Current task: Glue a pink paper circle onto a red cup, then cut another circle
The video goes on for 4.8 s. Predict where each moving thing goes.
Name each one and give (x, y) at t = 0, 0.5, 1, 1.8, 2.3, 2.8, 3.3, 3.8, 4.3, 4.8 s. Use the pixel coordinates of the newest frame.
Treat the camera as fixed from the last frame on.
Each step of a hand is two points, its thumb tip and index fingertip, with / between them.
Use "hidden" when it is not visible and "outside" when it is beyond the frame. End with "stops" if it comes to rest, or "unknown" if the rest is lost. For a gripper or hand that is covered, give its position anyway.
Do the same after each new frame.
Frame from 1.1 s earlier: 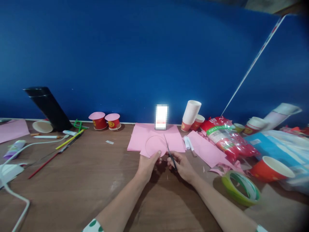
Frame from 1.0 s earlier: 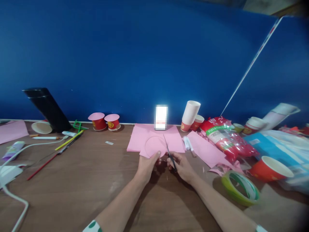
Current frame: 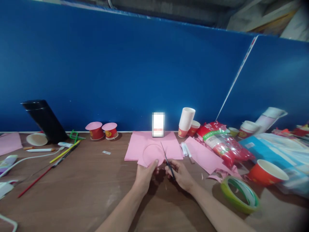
left hand: (158, 160)/(156, 160) (158, 160)/(156, 159) (157, 160)/(156, 161) (158, 160)/(156, 160) (157, 160)/(156, 162) (157, 160)/(157, 163) stops

